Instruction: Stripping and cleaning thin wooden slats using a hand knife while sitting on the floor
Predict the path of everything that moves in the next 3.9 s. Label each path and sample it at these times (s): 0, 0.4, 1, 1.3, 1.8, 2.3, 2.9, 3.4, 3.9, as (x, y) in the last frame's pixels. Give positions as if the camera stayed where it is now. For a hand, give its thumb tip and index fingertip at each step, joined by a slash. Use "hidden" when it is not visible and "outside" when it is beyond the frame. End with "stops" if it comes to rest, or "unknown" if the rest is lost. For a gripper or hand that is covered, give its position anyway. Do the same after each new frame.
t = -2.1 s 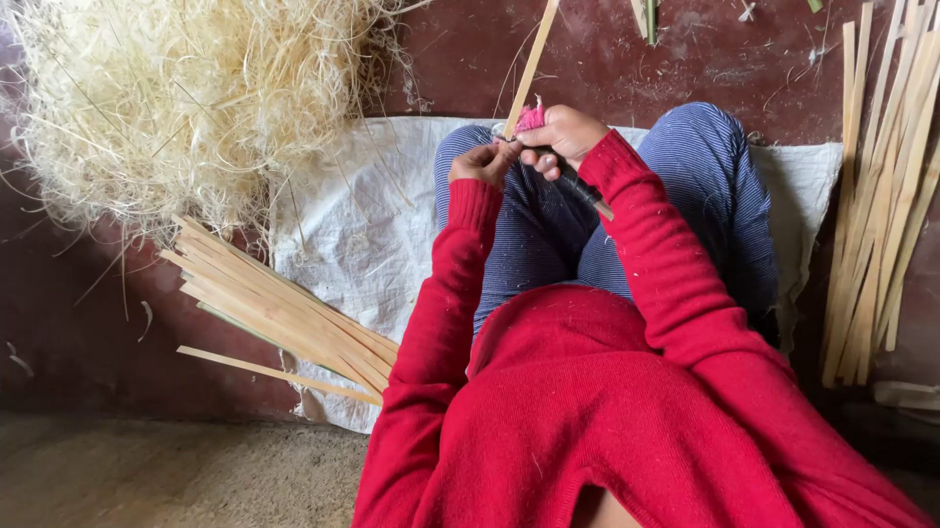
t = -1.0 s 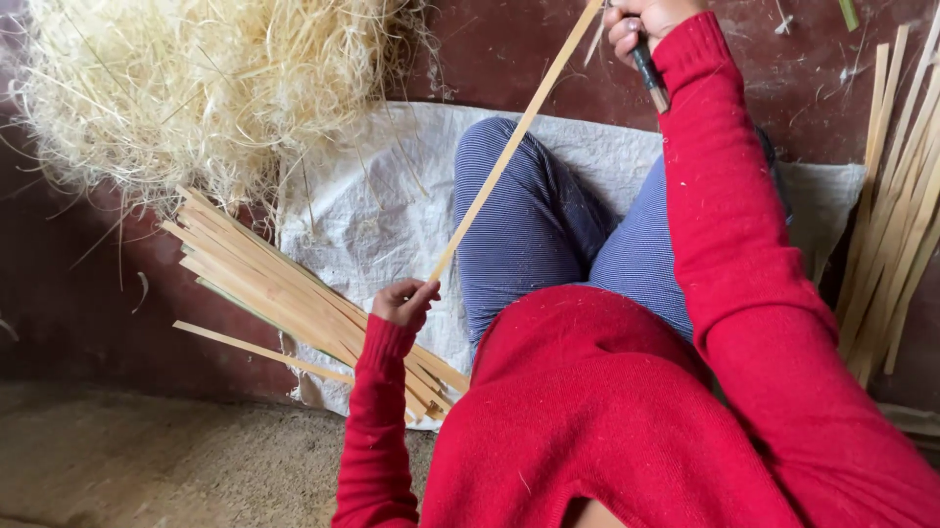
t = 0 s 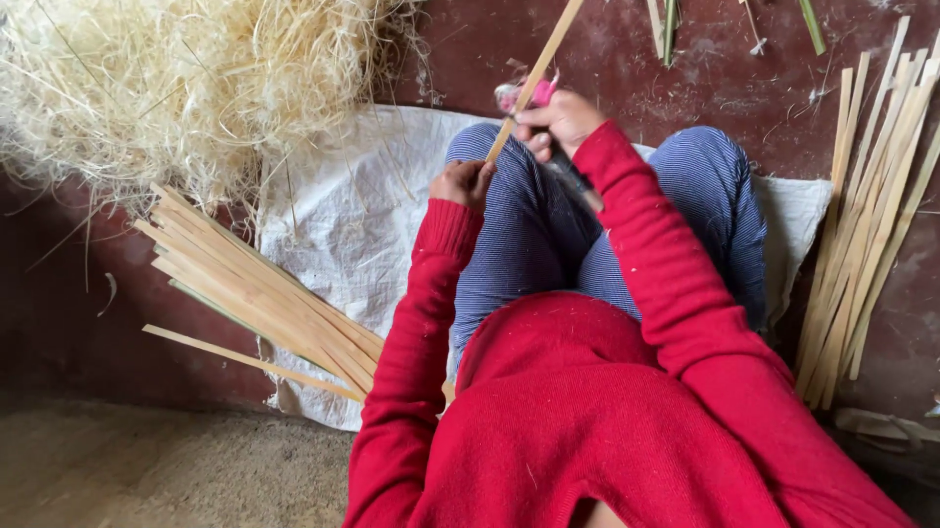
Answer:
thin wooden slat: (526, 94) (511, 82) (516, 97) (500, 95) (488, 107) (506, 108) (519, 147) (418, 179) (490, 110)
black-handled knife: (560, 161) (534, 193) (566, 143) (553, 136) (539, 173) (553, 157) (629, 94) (707, 60) (557, 181)
left hand: (492, 162)/(491, 168) (481, 155)/(482, 160) (456, 201)/(456, 199) (444, 222)/(447, 227) (458, 194)/(463, 203) (476, 182)/(479, 182) (440, 266)/(443, 268) (333, 322)/(344, 321) (474, 169)/(477, 171)
right hand: (507, 116)/(515, 113) (481, 146)/(482, 144) (515, 106)/(512, 110) (500, 98)/(491, 91) (486, 131)/(491, 137) (504, 119)/(495, 110) (590, 52)/(592, 47) outside/(700, 6) (510, 132)/(493, 127)

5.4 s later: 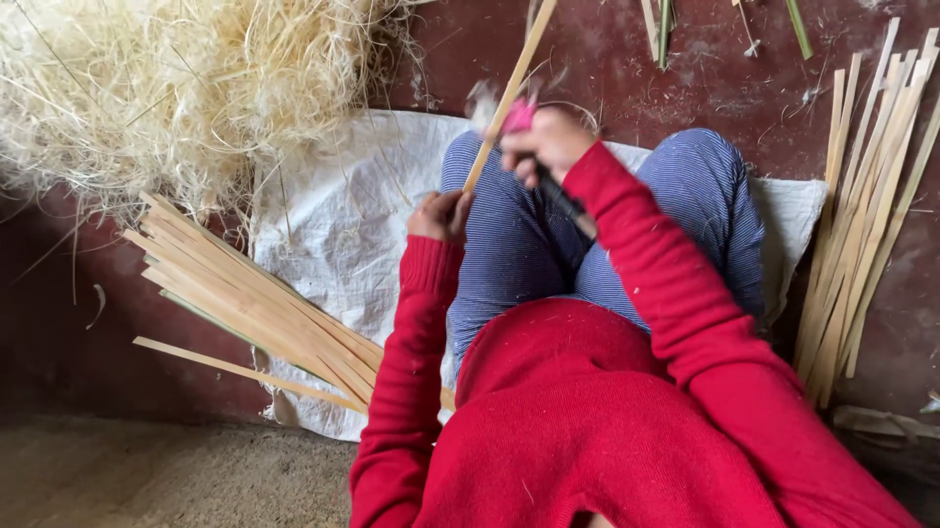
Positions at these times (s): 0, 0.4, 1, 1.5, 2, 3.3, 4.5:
thin wooden slat: (499, 117) (508, 122) (499, 139) (507, 154) (496, 174) (482, 169) (488, 165)
black-handled knife: (548, 185) (559, 166) (562, 147) (602, 99) (596, 126) (551, 188) (564, 185)
left hand: (471, 193)/(470, 200) (478, 192)/(480, 195) (465, 230)/(469, 237) (440, 273)/(441, 282) (439, 262)/(439, 267) (467, 207)/(475, 213) (483, 182)/(479, 176)
right hand: (494, 141)/(505, 144) (512, 131)/(517, 135) (520, 110)/(511, 105) (574, 54)/(561, 35) (552, 82)/(560, 79) (505, 145)/(488, 136) (518, 132)/(526, 134)

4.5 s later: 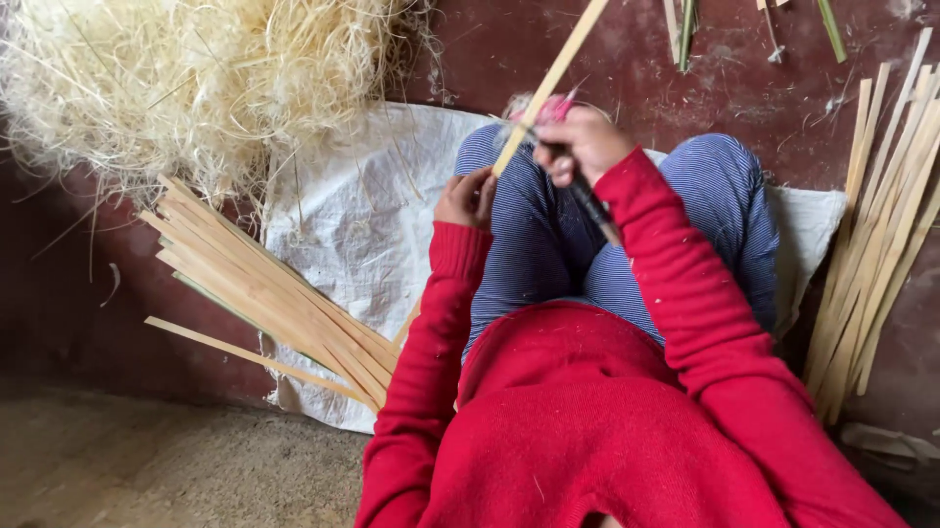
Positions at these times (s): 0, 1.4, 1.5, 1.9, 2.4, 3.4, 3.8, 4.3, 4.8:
thin wooden slat: (501, 161) (520, 155) (523, 149) (518, 166) (513, 152) (524, 155) (520, 158) (525, 170) (517, 200)
black-handled knife: (576, 183) (572, 193) (576, 191) (581, 182) (569, 199) (573, 194) (584, 190) (584, 188) (630, 129)
left hand: (495, 178)/(491, 172) (528, 160)/(526, 179) (528, 161)/(526, 181) (525, 170)/(527, 194) (511, 167)/(518, 173) (522, 165)/(526, 182) (518, 165)/(528, 170) (530, 174)/(530, 176) (493, 249)/(498, 251)
right hand: (531, 129)/(539, 131) (523, 154)/(529, 154) (524, 154)/(532, 154) (534, 128)/(549, 133) (519, 159)/(522, 155) (523, 158)/(533, 157) (542, 145)/(542, 147) (546, 142)/(528, 138) (600, 80)/(608, 84)

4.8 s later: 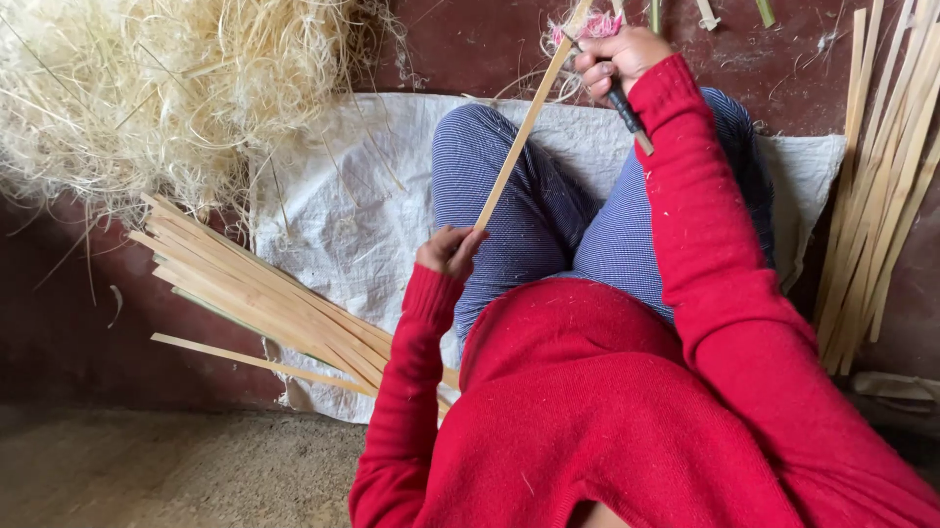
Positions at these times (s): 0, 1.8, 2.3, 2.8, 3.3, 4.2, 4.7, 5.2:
thin wooden slat: (501, 182) (623, 169) (639, 159) (640, 149) (623, 120) (549, 112) (537, 117) (524, 122)
black-handled knife: (614, 94) (646, 207) (643, 210) (649, 193) (655, 152) (582, 176) (578, 168) (565, 179)
small bunch of wood shavings: (540, 87) (540, 87) (606, 102) hidden hidden hidden hidden hidden
left hand: (481, 235)/(487, 237) (495, 16)/outside (589, 148)/(594, 139) (359, 3)/outside (358, 29)/(318, 50) (534, 142)/(528, 139) (520, 151)/(517, 148) (508, 159)/(505, 158)
right hand: (577, 45)/(586, 48) (637, 132)/(615, 171) (645, 133)/(611, 176) (655, 115)/(620, 142) (659, 66)/(638, 53) (544, 133)/(545, 137) (534, 131)/(528, 113) (526, 140)/(507, 131)

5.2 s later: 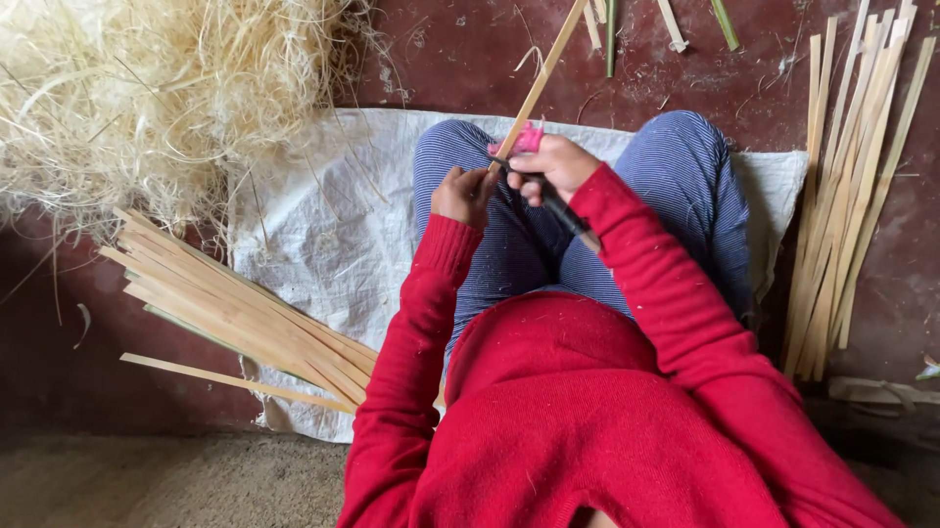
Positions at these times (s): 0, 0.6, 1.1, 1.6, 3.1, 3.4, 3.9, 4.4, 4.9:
thin wooden slat: (510, 141) (507, 155) (485, 167) (477, 183) (499, 170) (471, 178) (491, 189) (468, 201) (472, 212)
black-handled knife: (551, 197) (571, 158) (551, 158) (547, 151) (606, 102) (532, 197) (568, 145) (529, 201) (542, 174)
left hand: (495, 176)/(492, 176) (483, 203)/(483, 201) (462, 224)/(462, 221) (455, 252)/(457, 252) (451, 260)/(458, 265) (465, 201)/(472, 209) (475, 230)/(477, 245) (474, 196)/(474, 198) (472, 221)/(477, 223)
right hand: (512, 158)/(493, 150) (530, 126)/(524, 120) (507, 130)/(497, 121) (507, 122)/(494, 115) (572, 54)/(569, 46) (490, 163)/(470, 156) (522, 107)/(531, 112) (479, 179)/(483, 173) (501, 146)/(486, 138)

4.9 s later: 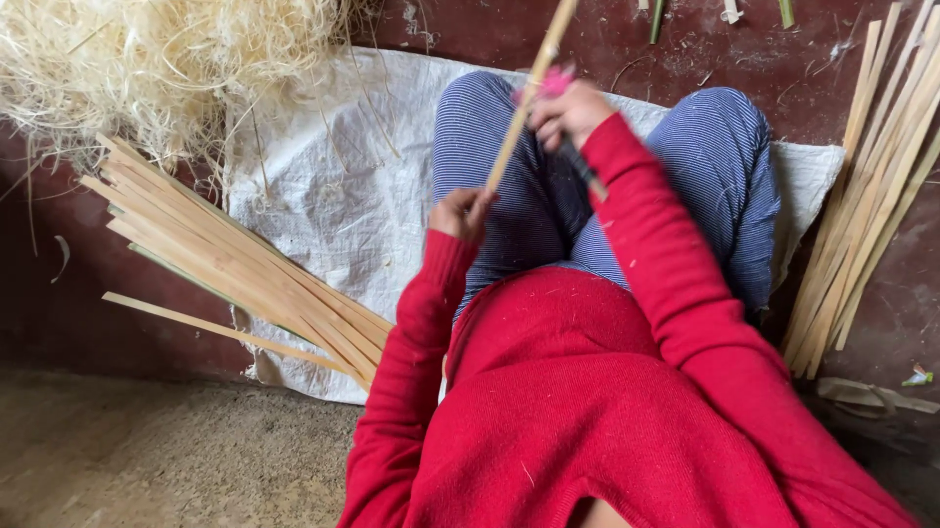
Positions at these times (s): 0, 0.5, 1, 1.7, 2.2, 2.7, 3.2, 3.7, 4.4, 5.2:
thin wooden slat: (492, 182) (487, 175) (510, 188) (497, 160) (506, 177) (498, 157) (492, 179) (491, 200) (496, 158) (500, 194)
black-handled knife: (570, 148) (556, 177) (625, 101) (565, 165) (603, 110) (571, 165) (582, 138) (614, 108) (596, 139) (661, 100)
left hand: (491, 192)/(495, 195) (491, 175)/(495, 178) (487, 229)/(493, 233) (508, 142)/(513, 153) (509, 179)/(514, 192) (505, 151)/(510, 157) (505, 167)/(505, 173) (496, 203)/(497, 213) (502, 162)/(499, 165) (482, 220)/(484, 226)
right hand: (529, 114)/(514, 103) (512, 142)/(491, 134) (592, 56)/(589, 50) (522, 124)/(524, 119) (578, 59)/(571, 53) (534, 116)/(523, 108) (545, 105)/(533, 91) (584, 69)/(572, 57) (552, 80)/(562, 83) (633, 46)/(628, 24)

